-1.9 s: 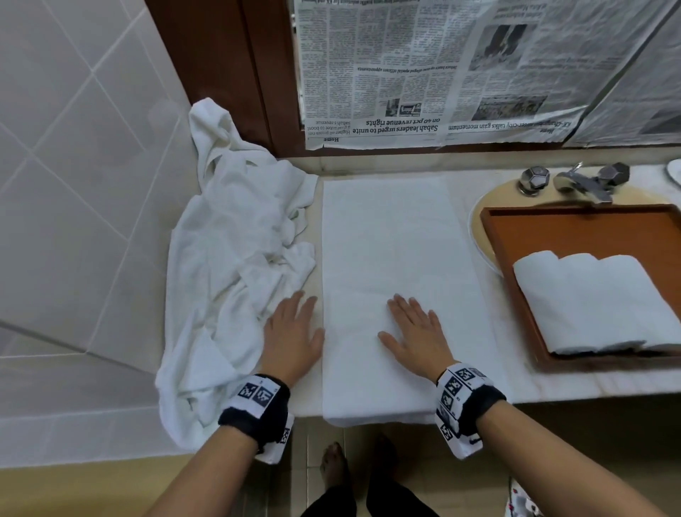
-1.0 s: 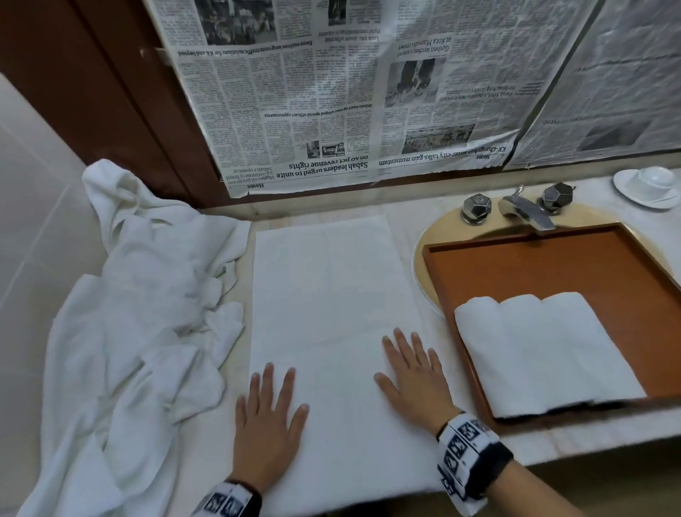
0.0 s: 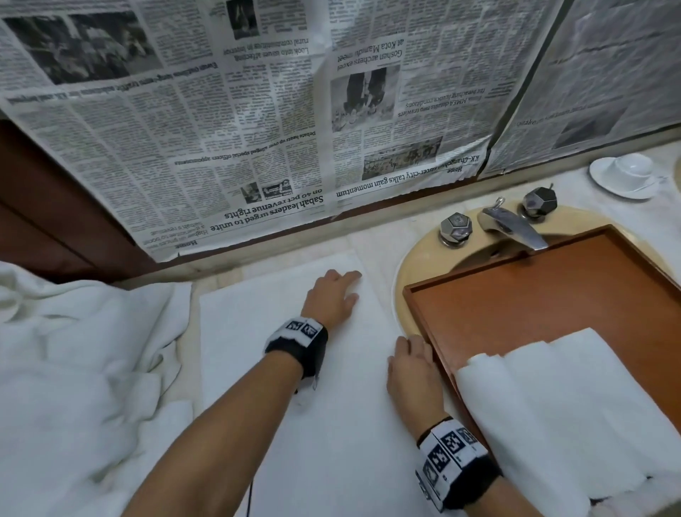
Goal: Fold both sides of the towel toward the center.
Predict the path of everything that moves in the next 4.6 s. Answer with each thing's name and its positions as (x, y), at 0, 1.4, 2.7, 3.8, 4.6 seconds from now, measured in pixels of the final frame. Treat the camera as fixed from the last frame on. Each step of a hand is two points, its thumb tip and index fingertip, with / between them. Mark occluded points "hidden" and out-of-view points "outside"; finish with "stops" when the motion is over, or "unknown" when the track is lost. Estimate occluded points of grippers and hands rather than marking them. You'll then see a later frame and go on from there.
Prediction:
white hand towel: (325, 400) (324, 410) (249, 404) (302, 406) (308, 441)
left hand: (353, 296)/(357, 277) (343, 279)/(341, 272) (189, 327)/(182, 325) (239, 310)/(238, 311) (260, 386)/(251, 380)
right hand: (395, 386)/(397, 366) (392, 354)/(394, 360) (211, 399)/(220, 400) (264, 438)/(261, 417) (323, 436)/(334, 411)

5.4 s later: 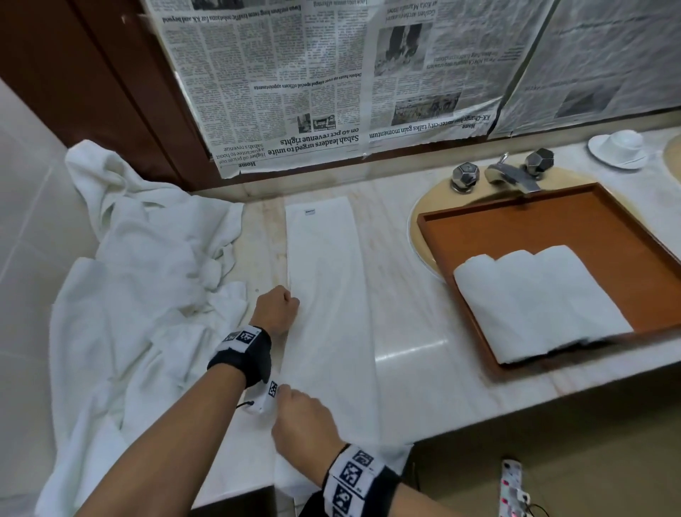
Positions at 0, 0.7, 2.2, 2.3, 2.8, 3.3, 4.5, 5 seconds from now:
white hand towel: (331, 330) (334, 333) (332, 279) (332, 279) (332, 279) (339, 296) (348, 315) (344, 329)
left hand: (290, 299)/(289, 305) (297, 305)/(293, 309) (317, 229)/(317, 210) (318, 227)/(313, 210) (314, 276)/(313, 256) (312, 244)/(303, 227) (318, 345)/(314, 310) (317, 347)/(313, 317)
right hand: (290, 414)/(285, 398) (342, 346)/(345, 323) (328, 228)/(326, 215) (329, 226)/(329, 209) (344, 284)/(349, 263) (336, 240)/(339, 220) (344, 423)/(341, 407) (331, 510)/(330, 482)

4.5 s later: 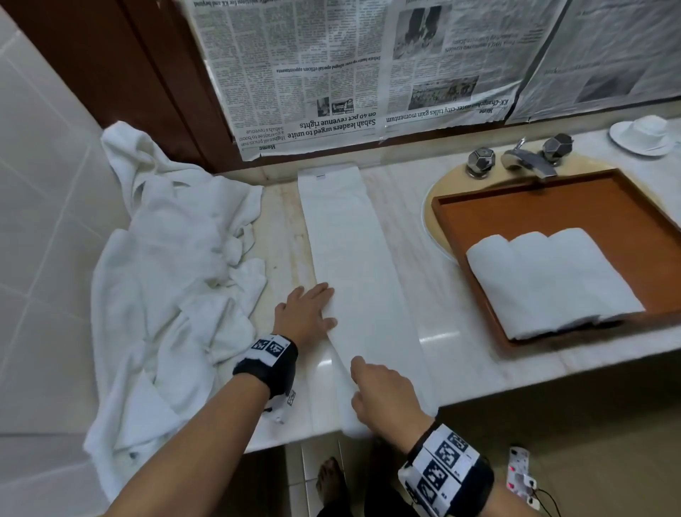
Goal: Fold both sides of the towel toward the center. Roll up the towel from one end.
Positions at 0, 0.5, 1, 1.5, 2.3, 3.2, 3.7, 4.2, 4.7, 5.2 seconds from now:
white hand towel: (363, 288) (359, 301) (357, 299) (362, 303) (362, 292) (363, 285) (363, 285) (364, 293) (363, 288) (361, 285)
left hand: (334, 319)/(330, 286) (333, 321)/(329, 293) (344, 339)/(339, 308) (343, 315)/(332, 288) (336, 317)/(327, 293) (352, 354)/(340, 325) (344, 378)/(335, 347) (376, 422)/(373, 401) (381, 414)/(370, 408) (351, 383)/(356, 378)
right hand: (357, 387)/(355, 374) (344, 464)/(344, 441) (361, 334)/(362, 303) (378, 333)/(376, 304) (386, 307)/(387, 283) (419, 351)/(415, 319) (430, 360)/(420, 327) (416, 410)/(411, 394) (413, 391)/(413, 392) (422, 392)/(407, 382)

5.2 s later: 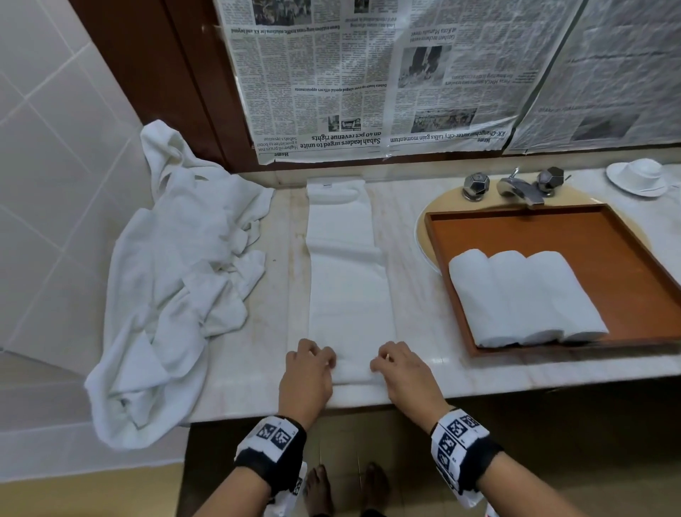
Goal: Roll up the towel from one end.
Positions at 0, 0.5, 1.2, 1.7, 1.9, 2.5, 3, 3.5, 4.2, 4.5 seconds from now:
left hand: (325, 369)/(331, 364) (335, 385)/(335, 377) (332, 355)/(325, 351) (338, 368)/(334, 363) (337, 358)/(332, 362) (347, 381)/(344, 361) (339, 348)/(334, 343) (344, 359)/(343, 341) (342, 344)/(342, 334) (349, 366)/(341, 346)
right hand: (391, 386)/(377, 375) (373, 365)/(375, 362) (380, 391)/(378, 376) (378, 359)/(370, 350) (379, 359)/(370, 351) (374, 364)/(375, 353) (373, 356)/(378, 351) (373, 346)/(371, 335) (367, 357)/(369, 343) (367, 338)/(370, 340)

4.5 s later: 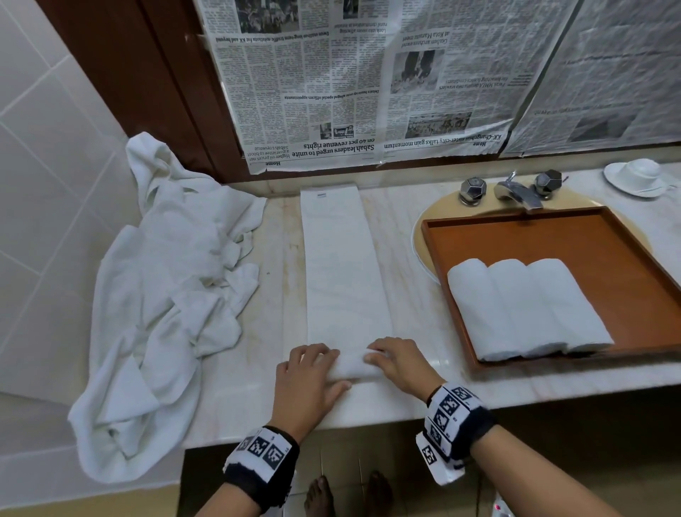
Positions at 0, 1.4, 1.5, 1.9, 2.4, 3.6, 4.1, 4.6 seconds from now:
white hand towel: (344, 292) (348, 298) (347, 301) (348, 309) (349, 313) (352, 321) stops
left hand: (347, 385)/(338, 363) (339, 367)/(336, 339) (342, 375)/(339, 347) (336, 362)/(335, 347) (342, 378)/(341, 354) (351, 382)/(338, 348) (351, 378)/(333, 358) (354, 368)/(342, 345)
right hand: (365, 354)/(368, 356) (363, 366)/(367, 351) (363, 370)/(365, 353) (365, 403)/(366, 367) (364, 377)/(364, 352) (356, 370)/(361, 354) (358, 389)/(369, 364) (362, 383)/(366, 351)

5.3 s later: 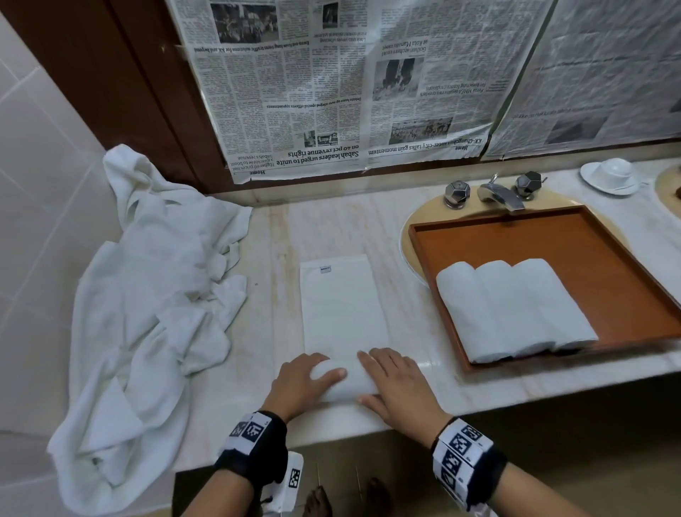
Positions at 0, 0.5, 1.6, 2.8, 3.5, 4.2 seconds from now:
white hand towel: (344, 346) (344, 344) (342, 359) (344, 366) (347, 366) (349, 359)
left hand: (345, 369)/(333, 363) (339, 374)/(335, 353) (342, 402)/(329, 359) (341, 389)/(332, 351) (341, 389)/(331, 345) (332, 347)/(318, 326)
right hand: (360, 401)/(363, 363) (358, 374)/(361, 347) (350, 387)/(352, 362) (348, 389)/(352, 353) (353, 384)/(356, 349) (352, 365)/(370, 352)

